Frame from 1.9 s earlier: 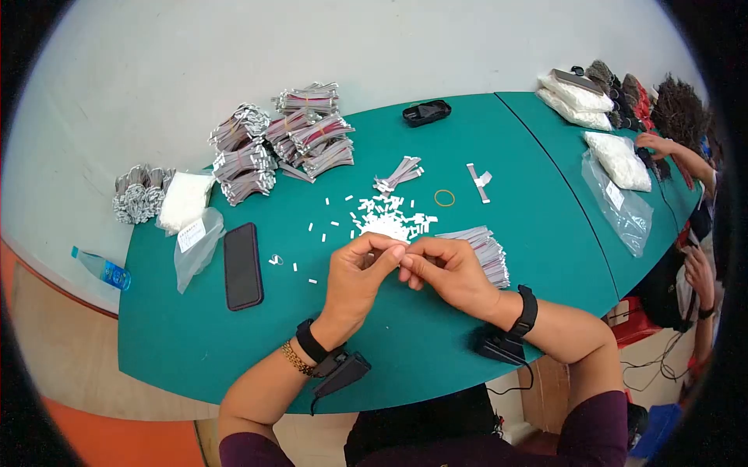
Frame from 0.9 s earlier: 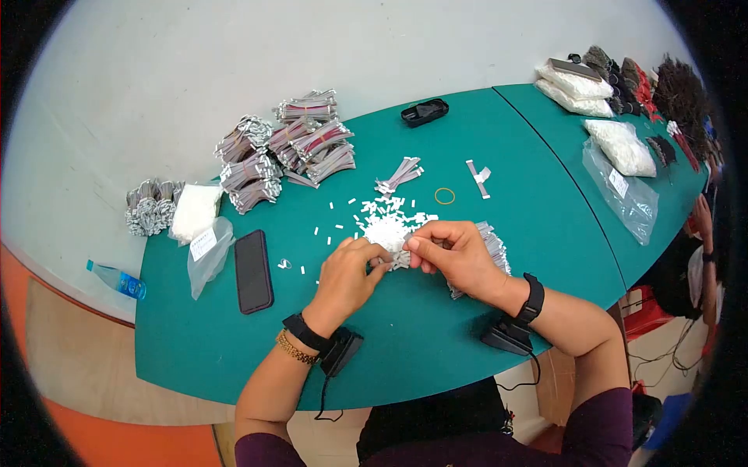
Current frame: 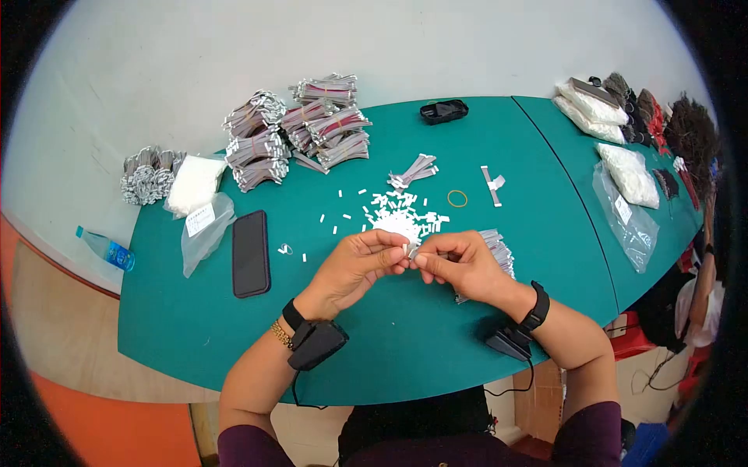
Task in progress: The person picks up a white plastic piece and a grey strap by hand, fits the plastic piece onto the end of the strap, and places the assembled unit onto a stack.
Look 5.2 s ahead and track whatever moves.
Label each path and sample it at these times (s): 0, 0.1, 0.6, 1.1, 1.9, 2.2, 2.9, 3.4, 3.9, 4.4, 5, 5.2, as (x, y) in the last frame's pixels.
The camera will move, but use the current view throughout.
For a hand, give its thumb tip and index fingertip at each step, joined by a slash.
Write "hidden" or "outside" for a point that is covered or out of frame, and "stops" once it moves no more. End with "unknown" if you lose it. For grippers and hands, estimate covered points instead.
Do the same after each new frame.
grey ribbon strap: (415, 253) (416, 252) (414, 251) (420, 255) (423, 260) stops
small white plastic connector: (406, 249) (406, 247) (405, 246) (411, 254) (415, 258) stops
right hand: (419, 260)/(415, 268) (421, 257)/(417, 267) (421, 253)/(418, 262) (427, 261)/(424, 271) (426, 266)/(425, 276) (425, 267)/(426, 275) (428, 265)/(429, 278) stops

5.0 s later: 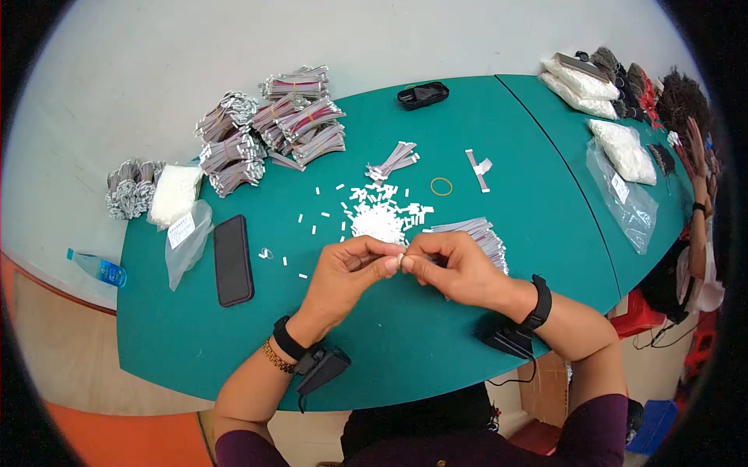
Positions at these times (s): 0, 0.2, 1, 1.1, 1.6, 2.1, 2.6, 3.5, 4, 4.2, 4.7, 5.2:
grey ribbon strap: (406, 257) (405, 258) (402, 261) (402, 261) (400, 263) (401, 265) (401, 259) (418, 242) (416, 275) stops
small white plastic connector: (400, 259) (399, 259) (397, 260) (397, 261) (395, 262) (395, 260) (395, 258) (417, 272) (428, 295) stops
left hand: (395, 262)/(401, 250) (386, 247)/(399, 248) (398, 263)/(391, 275) (400, 263)/(390, 275) (393, 254)/(386, 271) (398, 259)/(391, 275) (389, 249)/(387, 270) (413, 280)/(410, 279) (393, 257)/(394, 248) stops
right hand: (407, 266)/(416, 276) (410, 265)/(414, 277) (405, 271)/(410, 282) (405, 270)/(410, 282) (401, 268)/(404, 281) (404, 268)/(409, 283) (403, 265)/(407, 279) (421, 225)/(422, 234) (406, 256)/(403, 265) (406, 259)/(404, 268) unknown

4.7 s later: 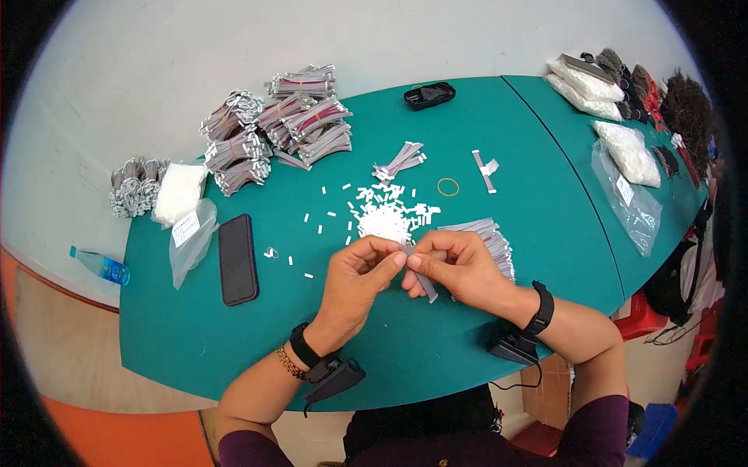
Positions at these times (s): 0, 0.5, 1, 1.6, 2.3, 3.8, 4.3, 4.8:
grey ribbon strap: (423, 278) (424, 280) (424, 285) (427, 285) (412, 255) (409, 255) (414, 246) (415, 241)
left hand: (403, 256)/(403, 253) (401, 260)/(406, 249) (403, 259)/(409, 251) (404, 264)/(408, 251) (402, 261)/(407, 250) (394, 245)/(400, 243) (393, 265)/(398, 256) (389, 247)/(390, 249)

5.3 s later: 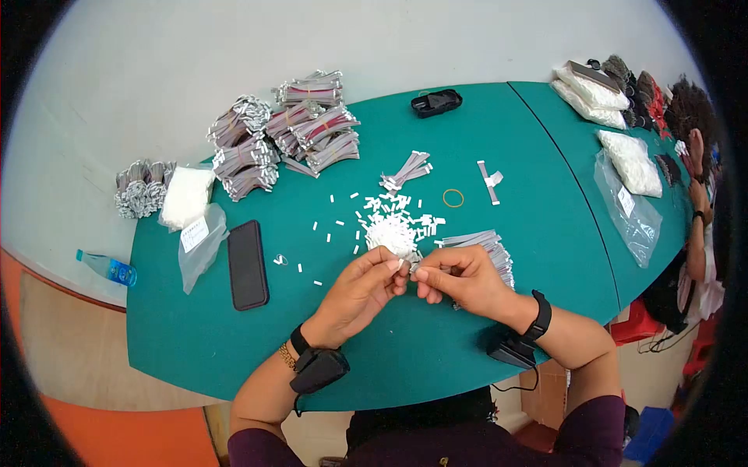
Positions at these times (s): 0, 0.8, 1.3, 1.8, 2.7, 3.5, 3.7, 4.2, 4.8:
left hand: (396, 263)/(398, 268) (400, 263)/(411, 259) (398, 264)/(408, 265) stops

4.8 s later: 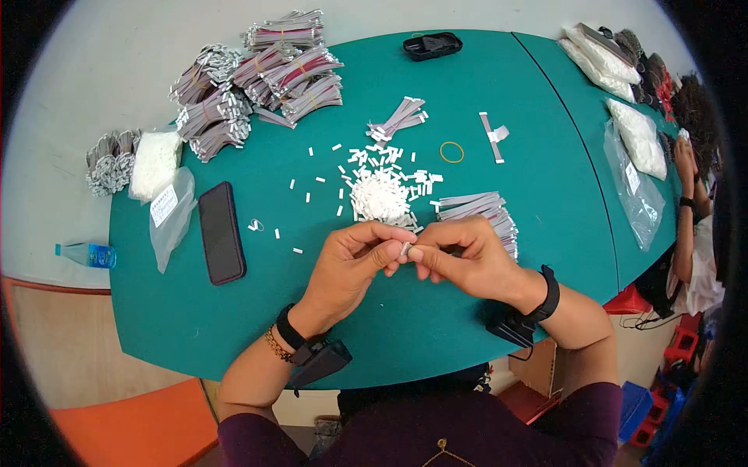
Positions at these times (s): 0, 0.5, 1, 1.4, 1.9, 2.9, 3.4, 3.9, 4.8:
small white plastic connector: hidden hidden hidden hidden hidden hidden hidden (449, 252) (283, 269)
left hand: (398, 246)/(409, 238) (401, 248)/(409, 239) (404, 254)/(413, 241) (393, 233)/(407, 224) (408, 248)/(400, 257) (406, 246)/(395, 264) (402, 238)/(394, 264) (363, 219)/(358, 246) (377, 243)/(378, 234)
right hand: (416, 254)/(415, 268) (415, 253)/(418, 270) (416, 254)/(431, 271) (416, 248)/(426, 265) (415, 260)/(432, 272) (413, 260)/(423, 278) (412, 254)/(417, 268) (442, 201)/(445, 219) (482, 239)/(481, 231)

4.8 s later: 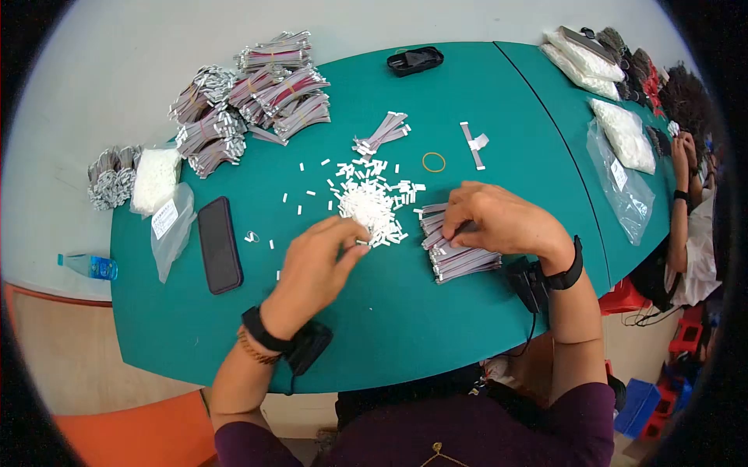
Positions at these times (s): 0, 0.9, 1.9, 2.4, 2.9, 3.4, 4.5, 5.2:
grey ribbon strap: (444, 238) (436, 230) (413, 254) (395, 237) (411, 262) (403, 253) (394, 235) (395, 235)
left hand: (362, 248)/(362, 240) (388, 241)/(384, 235) (390, 240)/(390, 227) stops
right hand: (462, 241)/(460, 234) (438, 223)/(445, 220) (406, 230)/(395, 241) (399, 245)/(394, 253) stops

